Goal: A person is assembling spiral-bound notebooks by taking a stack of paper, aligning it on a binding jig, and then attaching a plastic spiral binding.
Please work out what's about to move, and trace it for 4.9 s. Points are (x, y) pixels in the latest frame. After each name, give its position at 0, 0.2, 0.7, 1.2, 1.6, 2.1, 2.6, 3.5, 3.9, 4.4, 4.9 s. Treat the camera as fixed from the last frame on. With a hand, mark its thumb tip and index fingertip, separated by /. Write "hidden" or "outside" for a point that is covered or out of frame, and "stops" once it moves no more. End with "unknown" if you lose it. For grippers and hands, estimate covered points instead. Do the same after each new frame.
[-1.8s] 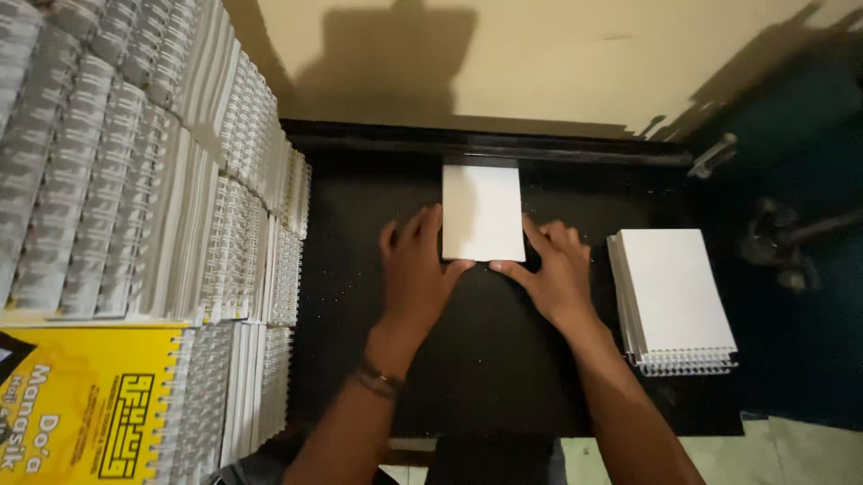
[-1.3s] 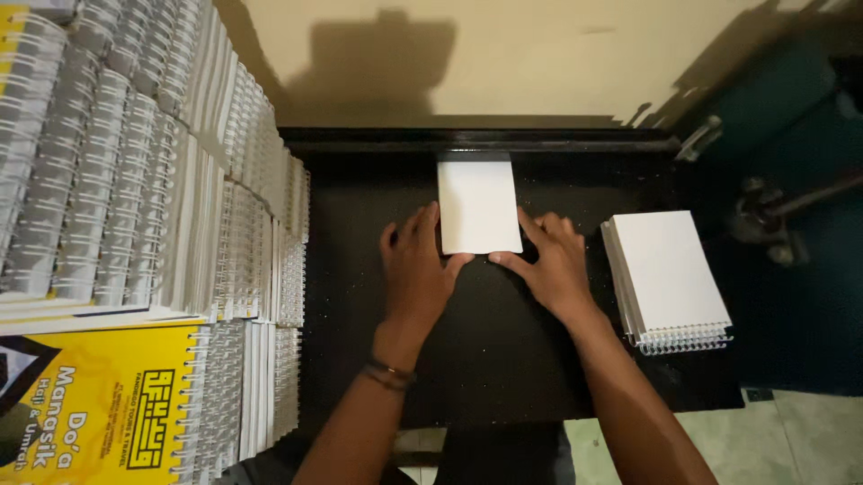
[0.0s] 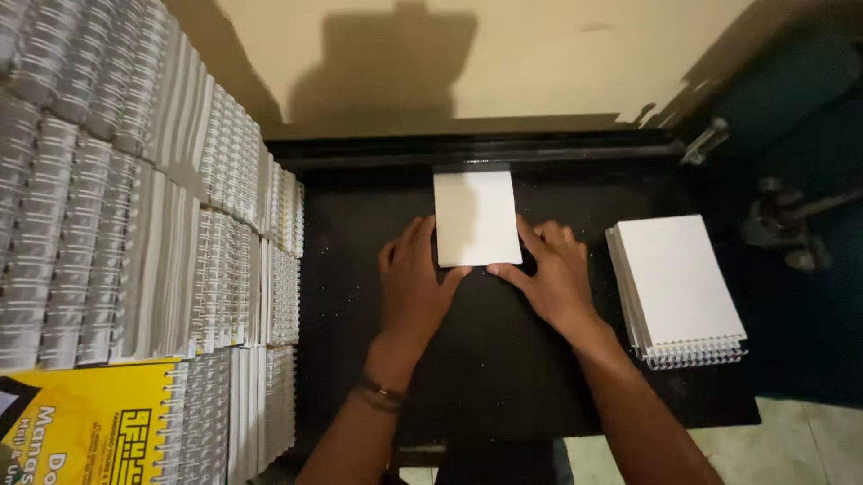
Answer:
spiral notebook with yellow cover and white pages: (477, 217) (476, 217) (476, 218) (476, 215) (474, 218) (475, 300) (495, 357) (471, 337) (435, 328) (457, 361) (452, 362)
left hand: (468, 272)/(432, 225) (465, 275)/(431, 226) (465, 273)/(431, 226) (466, 275)/(431, 226) (472, 272)/(422, 225) (438, 300)/(426, 275) (439, 386)/(446, 357) (455, 401)/(448, 377) (415, 397)/(402, 363) (419, 411)/(406, 379) (425, 406)/(366, 342)
right hand: (494, 274)/(517, 222) (493, 276)/(515, 224) (493, 274)/(517, 226) (492, 274)/(515, 224) (493, 275)/(515, 225) (495, 295)/(519, 265) (512, 389)/(507, 359) (509, 370)/(536, 307) (547, 362)/(537, 327) (507, 383)/(502, 337) (507, 380)/(499, 354)

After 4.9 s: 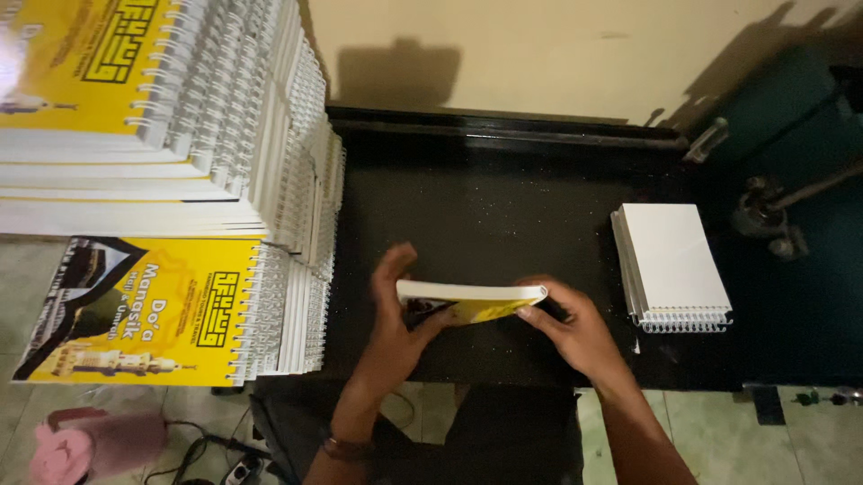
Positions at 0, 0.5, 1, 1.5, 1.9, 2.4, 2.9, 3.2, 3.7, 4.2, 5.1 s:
spiral notebook with yellow cover and white pages: (472, 302) (483, 289) (482, 303) (164, 301) (150, 293) (143, 298) stops
spiral notebook with yellow cover and white pages: (676, 260) (676, 260) (676, 260) (676, 260) (676, 260) (676, 260) (676, 260) (676, 260) (672, 258) (686, 261) (519, 309)
left hand: (451, 322)/(406, 261) (436, 305)/(429, 291) (417, 351)/(411, 299) outside outside (82, 377)/(14, 325) (40, 410)/outside (310, 448)/(330, 404) (446, 339)/(456, 321) (445, 341)/(454, 319) (517, 328)/(515, 301)
right hand: (521, 319)/(514, 297) (521, 306)/(522, 289) (529, 324)/(516, 293) (278, 347)/(260, 298) (222, 344)/(216, 284) (201, 395)/(214, 311) (240, 404)/(261, 296) (452, 324)/(454, 289) (683, 342)/(680, 323) (767, 300)/(761, 277) (554, 326)/(542, 288)

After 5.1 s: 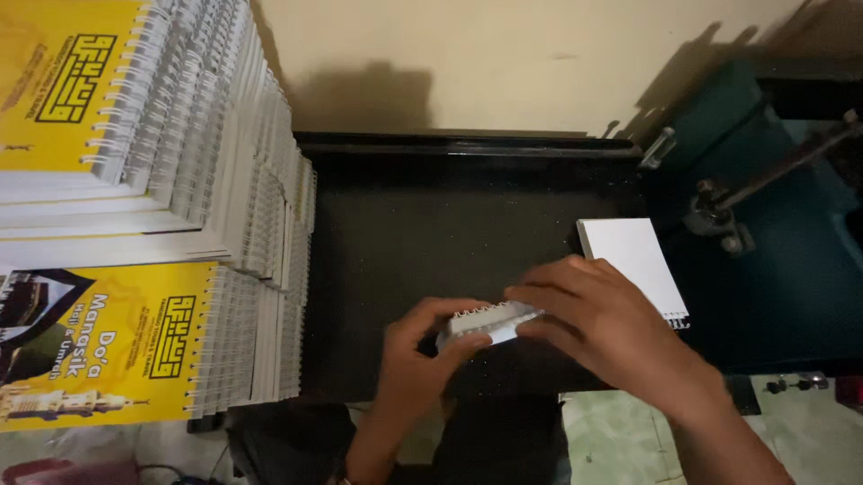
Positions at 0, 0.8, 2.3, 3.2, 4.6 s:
spiral notebook with yellow cover and white pages: (491, 323) (500, 304) (469, 222) (465, 200) (468, 201)
left hand: (487, 343)/(484, 316) (466, 339)/(454, 304) (463, 276)/(435, 223) (459, 248)/(430, 202) (460, 249)/(430, 209)
right hand: (523, 338)/(508, 302) (524, 271)/(514, 243) (485, 278)/(505, 235) (479, 250)/(499, 210) (482, 255)/(501, 213)

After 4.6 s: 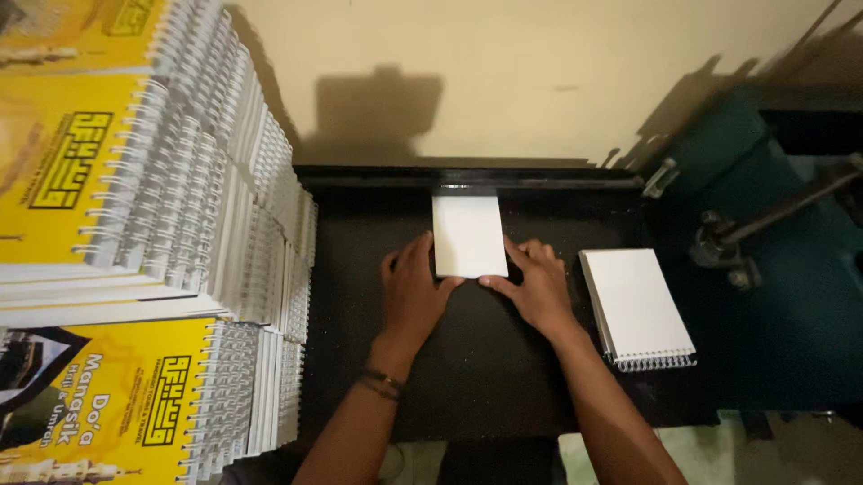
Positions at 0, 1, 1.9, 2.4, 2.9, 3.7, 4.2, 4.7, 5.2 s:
spiral notebook with yellow cover and white pages: (469, 234) (472, 240) (497, 348) (491, 331) (469, 326) (473, 336) (472, 345) stops
left hand: (462, 284)/(431, 242) (464, 287)/(435, 241) (464, 344)/(467, 323) (464, 363)/(413, 316) (460, 362)/(450, 329) (446, 381)/(438, 338) (449, 373)/(421, 339) (444, 369)/(425, 339) (433, 365)/(417, 333)
right hand: (484, 288)/(504, 244) (488, 290)/(504, 246) (537, 343)/(553, 298) (505, 358)/(497, 342) (466, 382)/(516, 284) (517, 331)/(532, 296) (515, 359)/(512, 324) (523, 346)/(520, 332) (515, 348)/(508, 336)

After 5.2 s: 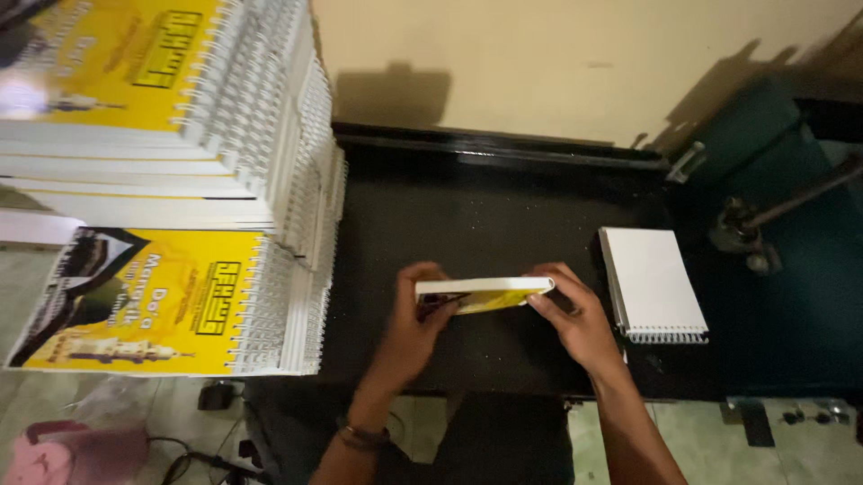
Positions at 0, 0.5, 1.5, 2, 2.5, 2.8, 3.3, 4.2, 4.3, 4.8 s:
spiral notebook with yellow cover and white pages: (484, 295) (487, 291) (374, 316) (154, 283) (146, 291) (151, 290) (143, 290) (136, 292) stops
left hand: (453, 308)/(440, 278) (439, 319)/(441, 297) (236, 434)/(195, 348) outside (31, 376)/outside (41, 374)/(8, 342) (36, 370)/outside (68, 410)/(24, 408) (219, 436)/(220, 438) (482, 484)/(489, 442)
right hand: (532, 301)/(525, 290) (525, 307)/(532, 258) (475, 329)/(464, 280) (229, 324)/(249, 257) (191, 419)/(235, 270) (215, 378)/(209, 293) (203, 378)/(205, 298) (334, 360)/(350, 292) (462, 340)/(483, 283) (658, 354)/(661, 332)

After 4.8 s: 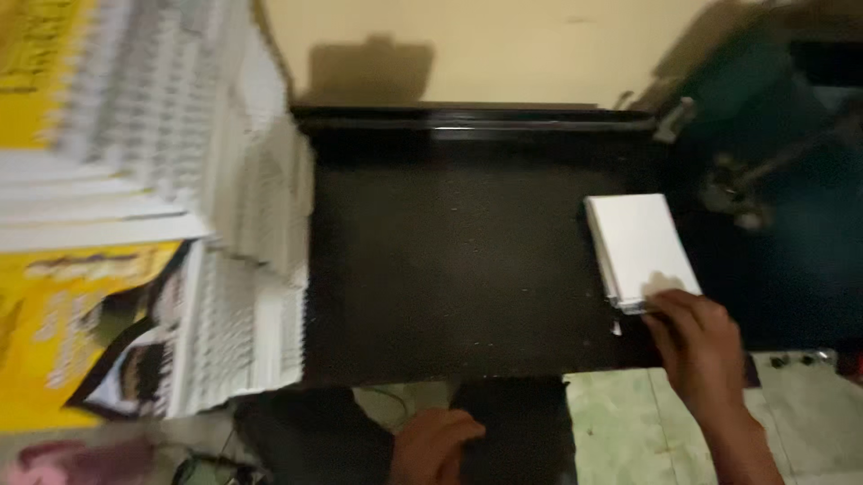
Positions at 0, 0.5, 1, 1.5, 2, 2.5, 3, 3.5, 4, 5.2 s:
white spiral notebook: (643, 248) (664, 242) (508, 326) (490, 320) (500, 326) (500, 305) (492, 277) (478, 279) (479, 207) (473, 178)
left hand: (481, 484)/(485, 435) (456, 431)/(482, 420) (524, 349)/(524, 302) (481, 335)/(464, 285) (499, 346)/(490, 296) (481, 332)/(460, 284) (454, 315)/(413, 267) (474, 328)/(416, 277) (470, 267)/(440, 207) (466, 229)/(435, 180)
right hand: (649, 327)/(652, 305) (725, 277)/(710, 275) (558, 353)/(532, 338) (541, 335)/(518, 295) (539, 345)/(524, 309) (538, 305)/(522, 273) (500, 227)/(498, 206) (519, 318)/(531, 281) (495, 270)/(514, 217) (487, 233)/(509, 187)

